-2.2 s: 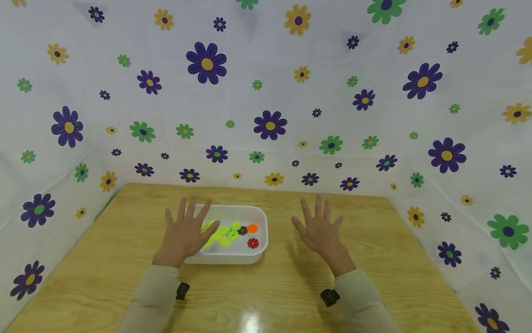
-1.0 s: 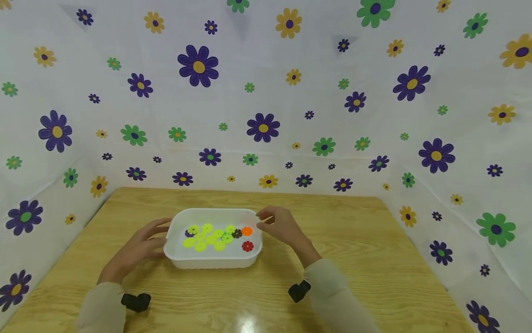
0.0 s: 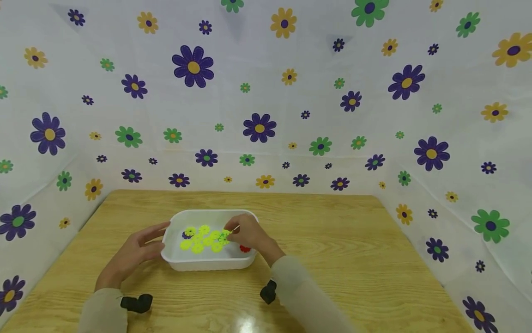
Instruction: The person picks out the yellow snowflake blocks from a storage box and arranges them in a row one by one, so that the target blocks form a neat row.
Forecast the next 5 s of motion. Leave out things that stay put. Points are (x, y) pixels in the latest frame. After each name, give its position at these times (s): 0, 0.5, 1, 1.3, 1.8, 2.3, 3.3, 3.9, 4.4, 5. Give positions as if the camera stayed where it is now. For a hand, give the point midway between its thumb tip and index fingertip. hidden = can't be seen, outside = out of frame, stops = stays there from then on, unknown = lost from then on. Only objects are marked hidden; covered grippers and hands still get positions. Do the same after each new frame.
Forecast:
yellow snowflake block: (223, 239) (223, 239) (223, 239) (223, 238) (223, 238) (228, 238) (252, 227) (264, 229) (268, 239) (269, 244)
right hand: (229, 232) (227, 235) (227, 237) (226, 237) (226, 238) (229, 232) (253, 222) (266, 224) (270, 233) (271, 238)

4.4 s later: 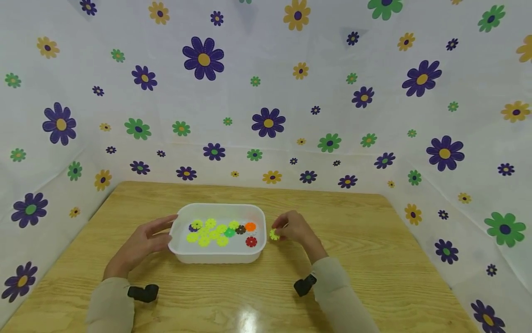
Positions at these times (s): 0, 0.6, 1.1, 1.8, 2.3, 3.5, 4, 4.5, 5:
yellow snowflake block: (222, 241) (222, 241) (222, 241) (222, 241) (222, 241) (222, 241) (222, 240) (223, 242) (231, 233)
right hand: (276, 229) (277, 234) (277, 236) (276, 223) (250, 217) (227, 237) (226, 239) (227, 236) (234, 226)

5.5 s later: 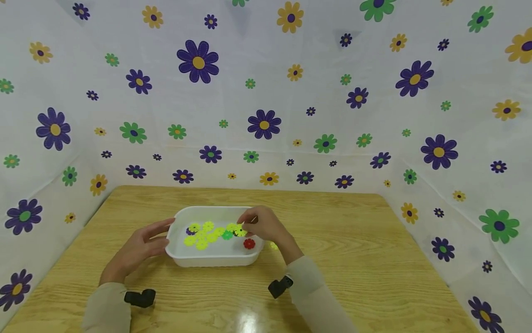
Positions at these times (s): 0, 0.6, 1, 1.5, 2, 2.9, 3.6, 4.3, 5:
yellow snowflake block: (240, 230) (266, 229) (278, 234) (286, 239) (287, 241) stops
right hand: (243, 224) (269, 223) (281, 226) (288, 232) (290, 234) (289, 237) (289, 237) (288, 233) (257, 216)

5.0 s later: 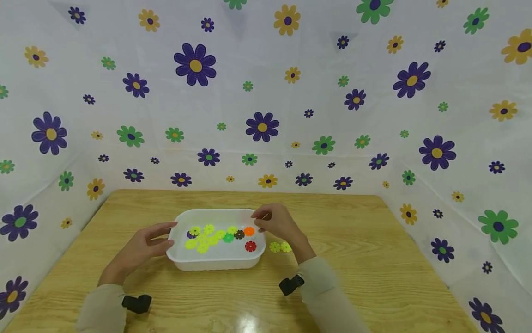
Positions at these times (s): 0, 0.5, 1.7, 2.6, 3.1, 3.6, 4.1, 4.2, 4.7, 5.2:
yellow snowflake block: (232, 230) (232, 230) (228, 233) (226, 237) (234, 230) (252, 228) (270, 228) (275, 229) (290, 238) (295, 242)
right hand: (256, 219) (235, 225) (233, 230) (230, 231) (238, 225) (255, 223) (274, 222) (277, 224) (293, 231) (298, 236)

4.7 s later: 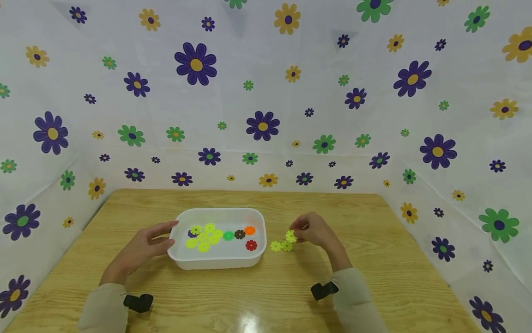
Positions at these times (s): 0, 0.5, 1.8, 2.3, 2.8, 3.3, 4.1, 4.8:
yellow snowflake block: (291, 237) (295, 241) (299, 245) stops
right hand: (294, 230) (298, 235) (301, 239) (301, 240) (298, 240) (297, 241) (297, 239) (266, 222)

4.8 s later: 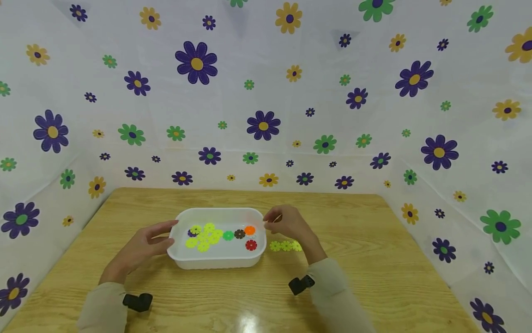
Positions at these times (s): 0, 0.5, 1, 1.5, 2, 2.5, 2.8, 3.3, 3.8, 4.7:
yellow snowflake block: (218, 234) (218, 234) (218, 234) (218, 234) (214, 239) (215, 238) (224, 233) (245, 230) (264, 232) (291, 234)
right hand: (266, 222) (232, 226) (220, 229) (221, 233) (220, 236) (221, 234) (229, 228) (248, 225) (267, 225) (294, 227)

